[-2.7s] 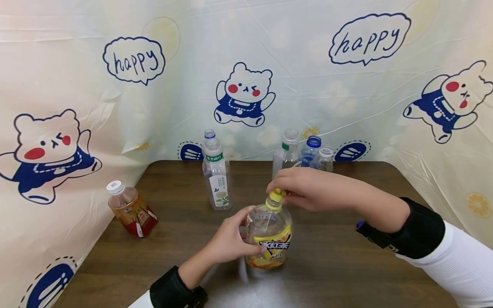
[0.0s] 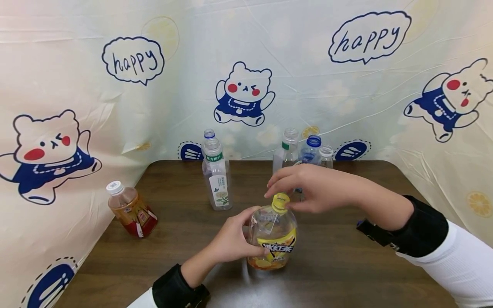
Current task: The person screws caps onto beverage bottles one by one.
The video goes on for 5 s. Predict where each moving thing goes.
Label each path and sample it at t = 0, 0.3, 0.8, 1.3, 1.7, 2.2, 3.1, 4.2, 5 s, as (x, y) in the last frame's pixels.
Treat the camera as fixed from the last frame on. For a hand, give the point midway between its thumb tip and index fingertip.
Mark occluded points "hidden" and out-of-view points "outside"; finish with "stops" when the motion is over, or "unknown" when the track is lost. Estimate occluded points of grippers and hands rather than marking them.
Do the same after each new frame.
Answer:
yellow bottle cap: (280, 201) (279, 200) (279, 200) (281, 200) (280, 202) (279, 203) (278, 203) (275, 203) (266, 200)
right hand: (276, 204) (275, 206) (275, 205) (272, 203) (275, 208) (275, 207) (275, 207) (272, 206) (289, 219)

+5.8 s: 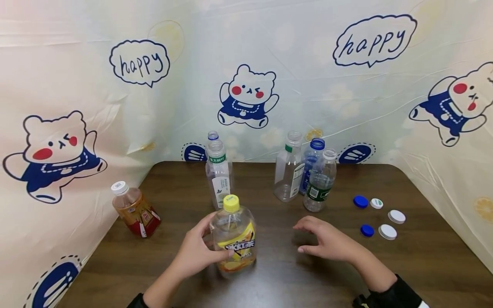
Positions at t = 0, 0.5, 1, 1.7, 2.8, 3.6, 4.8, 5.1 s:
yellow-labeled iced tea bottle: (234, 239) (198, 214) (188, 185) (168, 178) stops
yellow bottle cap: (231, 203) (191, 182) (180, 156) (158, 151) stops
clear bottle with green neck band and white label: (220, 176) (220, 176) (220, 176) (220, 176) (220, 176) (220, 176) (222, 179) (226, 184)
left hand: (226, 232) (190, 212) (179, 184) (161, 177) (163, 187) (216, 182) (220, 178) (226, 182)

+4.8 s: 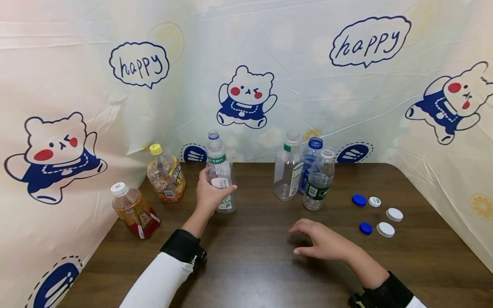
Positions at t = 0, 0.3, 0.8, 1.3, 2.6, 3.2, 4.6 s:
clear bottle with green neck band and white label: (221, 179) (226, 183) (240, 194) (250, 215) (255, 227) stops
wide white bottle cap: (386, 229) (386, 229) (386, 229) (386, 229) (386, 229) (383, 229) (353, 218)
left hand: (219, 177) (226, 182) (240, 192) (251, 213) (257, 226) stops
right hand: (291, 244) (292, 244) (292, 245) (292, 246) (357, 219) (380, 229) (347, 222)

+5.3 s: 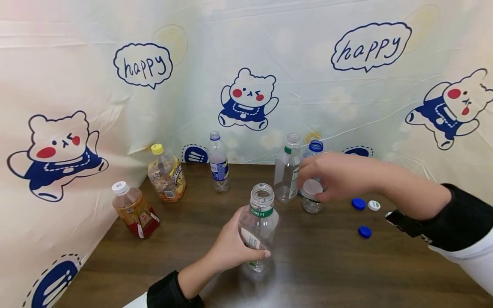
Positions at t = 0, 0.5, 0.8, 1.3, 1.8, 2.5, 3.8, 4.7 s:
clear bottle with green neck band and white label: (259, 229) (263, 232) (265, 232) (266, 231) (266, 232) (265, 232) (268, 235) (268, 237)
wide white bottle cap: (312, 188) (277, 185) (273, 187) (272, 188) (271, 189) (269, 191) (273, 194) (274, 194)
left hand: (260, 228) (265, 229) (267, 229) (267, 229) (267, 229) (266, 230) (269, 232) (270, 234)
right hand: (306, 199) (271, 197) (267, 202) (265, 203) (261, 196) (266, 205) (266, 202) (265, 200)

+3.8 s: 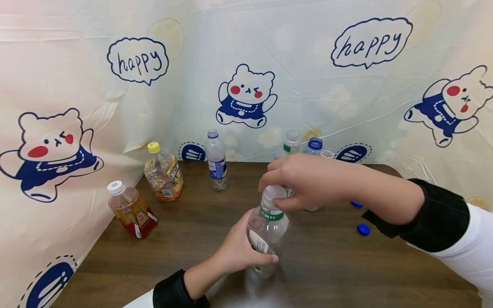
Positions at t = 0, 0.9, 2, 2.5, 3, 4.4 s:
clear bottle with green neck band and white label: (268, 234) (268, 236) (261, 230) (258, 230) (254, 231) (172, 194)
wide white bottle cap: (274, 195) (275, 195) (264, 192) (261, 193) (255, 192) (158, 160)
left hand: (269, 232) (270, 234) (262, 230) (260, 230) (256, 230) (168, 190)
right hand: (267, 203) (266, 200) (289, 198) (293, 213) (297, 223) (298, 227)

